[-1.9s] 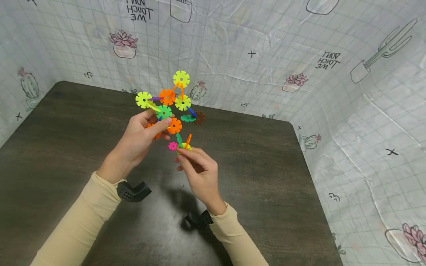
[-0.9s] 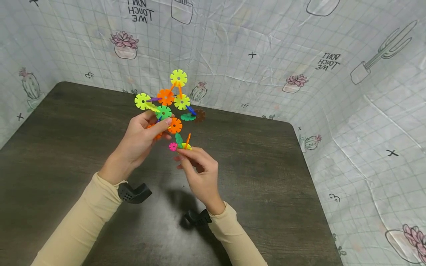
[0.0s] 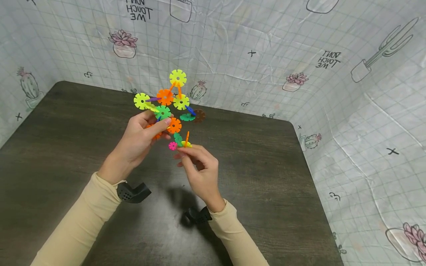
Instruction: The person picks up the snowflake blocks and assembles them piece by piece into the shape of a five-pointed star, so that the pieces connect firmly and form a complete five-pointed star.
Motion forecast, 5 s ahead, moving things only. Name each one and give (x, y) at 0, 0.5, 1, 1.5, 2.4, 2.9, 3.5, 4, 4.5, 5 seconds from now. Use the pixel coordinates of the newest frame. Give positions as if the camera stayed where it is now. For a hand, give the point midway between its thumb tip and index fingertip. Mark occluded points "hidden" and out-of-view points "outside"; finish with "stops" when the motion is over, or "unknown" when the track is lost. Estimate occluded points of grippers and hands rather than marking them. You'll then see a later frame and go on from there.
colorful snowflake block assembly: (169, 112) (169, 112) (169, 112) (170, 113) (169, 116) (169, 117) (173, 126) (173, 128) stops
left hand: (180, 117) (180, 117) (180, 117) (180, 118) (182, 123) (181, 125) (182, 132) (180, 136) (177, 139) (178, 134)
right hand: (187, 153) (187, 153) (186, 153) (186, 151) (195, 140) (197, 142) (204, 126) (200, 134) stops

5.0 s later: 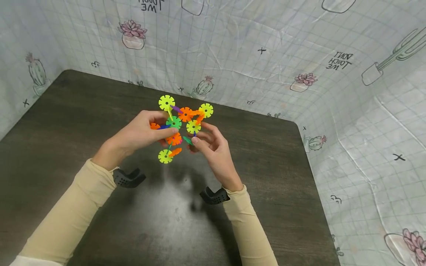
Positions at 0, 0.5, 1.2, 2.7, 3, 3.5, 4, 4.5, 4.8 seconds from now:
colorful snowflake block assembly: (179, 125) (180, 124) (182, 126) (186, 125) (187, 128) (185, 122) (186, 119) stops
right hand: (205, 131) (204, 133) (207, 133) (208, 136) (211, 136) (216, 132) (202, 147) (194, 141) (195, 141)

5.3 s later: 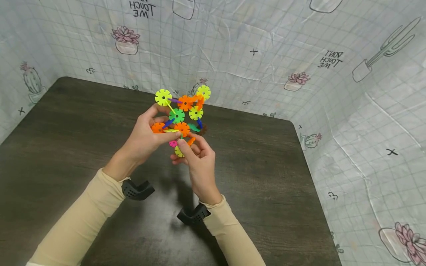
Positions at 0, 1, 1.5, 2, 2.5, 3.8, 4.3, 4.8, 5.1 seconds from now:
colorful snowflake block assembly: (181, 117) (176, 118) (179, 122) (177, 126) (178, 127) (174, 130) (172, 127) (170, 124) (175, 128)
left hand: (185, 125) (179, 125) (182, 130) (181, 134) (182, 135) (178, 137) (177, 136) (174, 131) (178, 136)
right hand: (190, 139) (192, 141) (197, 143) (194, 146) (192, 148) (186, 147) (186, 145) (203, 147) (213, 133)

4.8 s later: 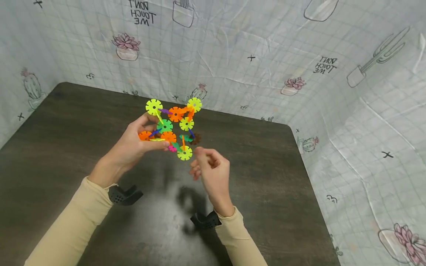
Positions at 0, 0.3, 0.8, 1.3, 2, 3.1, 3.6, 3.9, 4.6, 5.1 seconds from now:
colorful snowflake block assembly: (171, 127) (176, 131) (179, 136) (182, 137) (183, 138) (184, 141) (185, 139) (184, 137) (187, 128) (188, 126)
left hand: (174, 134) (179, 139) (180, 142) (183, 140) (182, 139) (183, 142) (182, 140) (181, 139) (185, 134) (188, 133)
right hand: (203, 150) (213, 136) (201, 144) (205, 141) (205, 149) (205, 152) (205, 150) (204, 152) (196, 152) (196, 147)

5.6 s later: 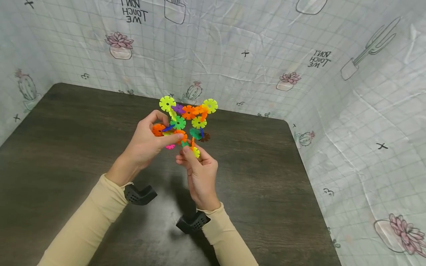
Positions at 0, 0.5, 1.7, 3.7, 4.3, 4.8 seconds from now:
colorful snowflake block assembly: (184, 124) (184, 126) (176, 116) (167, 123) (171, 133) (176, 137)
left hand: (182, 131) (182, 132) (174, 124) (166, 127) (171, 132) (174, 133)
right hand: (192, 146) (192, 148) (188, 145) (206, 137) (191, 145) (194, 154)

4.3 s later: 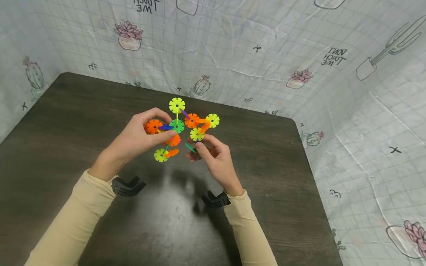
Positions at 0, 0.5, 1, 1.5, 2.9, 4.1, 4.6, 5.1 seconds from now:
colorful snowflake block assembly: (181, 129) (186, 133) (186, 136) (184, 135) (190, 137) (186, 135) stops
right hand: (202, 142) (204, 152) (200, 155) (200, 153) (207, 154) (201, 155) stops

